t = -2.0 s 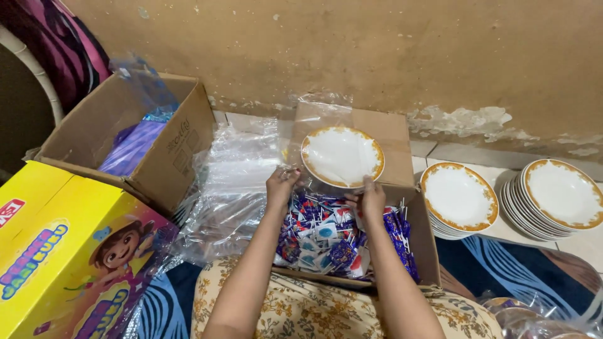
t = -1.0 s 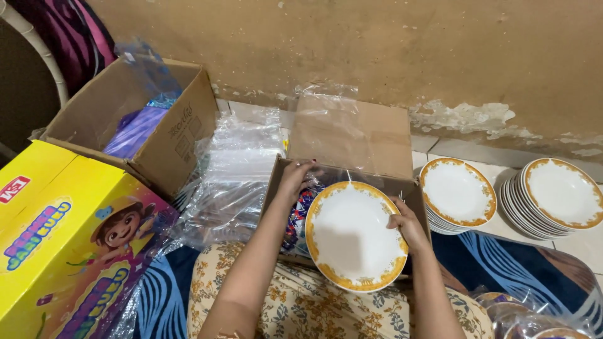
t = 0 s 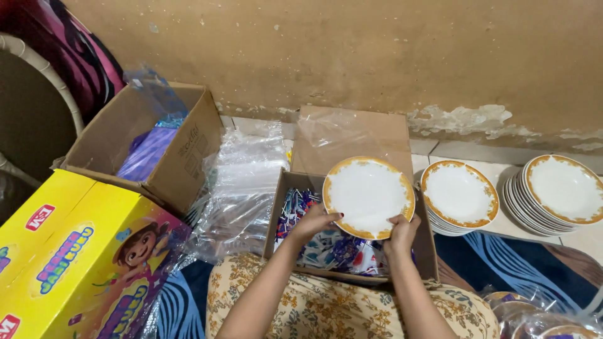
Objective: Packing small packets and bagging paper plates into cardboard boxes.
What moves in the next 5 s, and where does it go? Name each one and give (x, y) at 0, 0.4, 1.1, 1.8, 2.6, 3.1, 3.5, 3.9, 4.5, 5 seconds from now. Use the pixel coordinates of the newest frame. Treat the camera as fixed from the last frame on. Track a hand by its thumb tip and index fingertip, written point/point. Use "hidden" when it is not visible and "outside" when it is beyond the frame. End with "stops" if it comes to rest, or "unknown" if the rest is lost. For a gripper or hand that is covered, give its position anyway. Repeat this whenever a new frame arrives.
white plate with orange patterned rim: (368, 198) (354, 175) (349, 140) (331, 145) stops
clear plastic bag: (347, 155) (356, 156) (348, 158) (338, 160) (340, 163) (337, 166) (343, 161) stops
left hand: (341, 215)/(338, 208) (319, 193)/(321, 193) (314, 209)/(317, 213) (313, 225)/(314, 229) (321, 211)/(311, 194) (302, 213)/(305, 212) (313, 191)/(314, 203) (301, 167)/(299, 178) (305, 185)/(302, 169) (300, 186)/(298, 178)
right hand: (393, 221)/(410, 214) (378, 204)/(380, 205) (363, 179)/(361, 179) (342, 168)/(343, 177) (382, 207)/(393, 198) (375, 208)/(372, 205) (375, 188)/(378, 195) (387, 182)/(386, 196) (382, 190)/(381, 180) (364, 188)/(372, 167)

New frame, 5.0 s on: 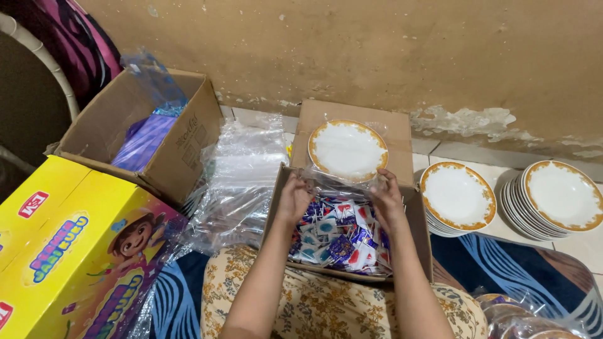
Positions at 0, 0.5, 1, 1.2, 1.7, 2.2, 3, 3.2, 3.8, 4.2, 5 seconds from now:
left hand: (303, 182)/(302, 175) (303, 185)/(299, 173) (303, 198)/(304, 191) (311, 195)/(314, 189) (305, 158)/(308, 161) (338, 162)/(318, 156) (303, 170)/(303, 163) (306, 184)/(307, 170) (307, 170)/(313, 169) (309, 163)/(311, 167) (324, 182)/(327, 182)
right hand: (369, 187)/(379, 167) (379, 184)/(390, 177) (394, 187)/(395, 184) (390, 186)/(392, 188) (376, 182)/(383, 189) (369, 183)/(381, 171) (386, 184)/(389, 176) (392, 177)/(390, 176) (384, 179)/(386, 182) (385, 177)/(387, 181) (370, 184)/(379, 179)

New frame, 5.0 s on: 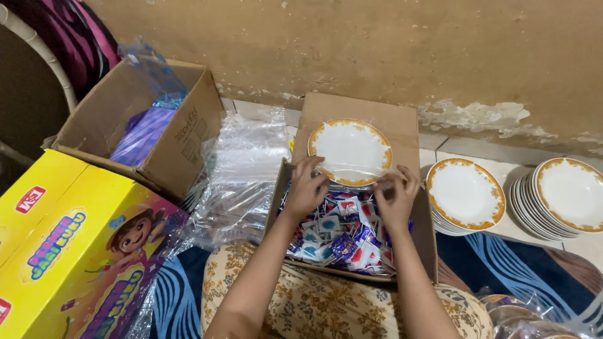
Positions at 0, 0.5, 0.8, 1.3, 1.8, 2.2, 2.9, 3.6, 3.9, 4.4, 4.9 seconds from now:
small purple candy packet: hidden hidden hidden hidden (352, 192) (344, 167) (345, 144) stops
small purple candy packet: hidden hidden hidden hidden hidden hidden hidden (382, 209) (368, 208) (337, 164) (330, 137)
left hand: (325, 183)/(327, 183) (315, 170)/(327, 157) (311, 180)/(323, 154) (299, 227)/(303, 202) (293, 212)/(296, 198) (296, 203)/(297, 192) (295, 206)/(301, 193) (334, 224)/(337, 213) (322, 217)/(322, 196) (295, 189)/(303, 199) (307, 204)/(305, 199)
right hand: (372, 185)/(382, 180) (386, 185)/(375, 180) (386, 188)/(380, 174) (358, 236)/(354, 215) (359, 205)/(364, 192) (349, 191)/(351, 180) (341, 198)/(338, 193) (376, 213)/(385, 206) (371, 217)/(375, 206) (343, 180)/(339, 165) (323, 159)/(331, 159)

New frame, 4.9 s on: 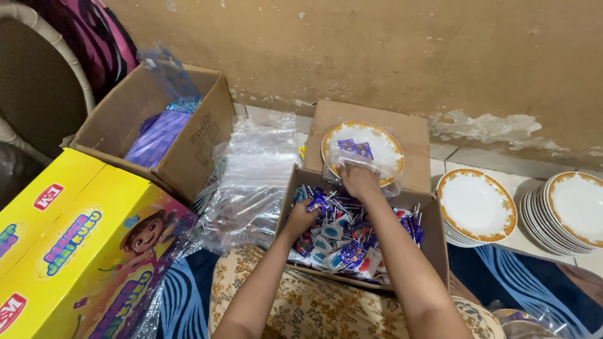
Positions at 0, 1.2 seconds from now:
small purple candy packet: (318, 201) (331, 204)
right hand: (338, 166)/(346, 166) (356, 214)/(351, 210)

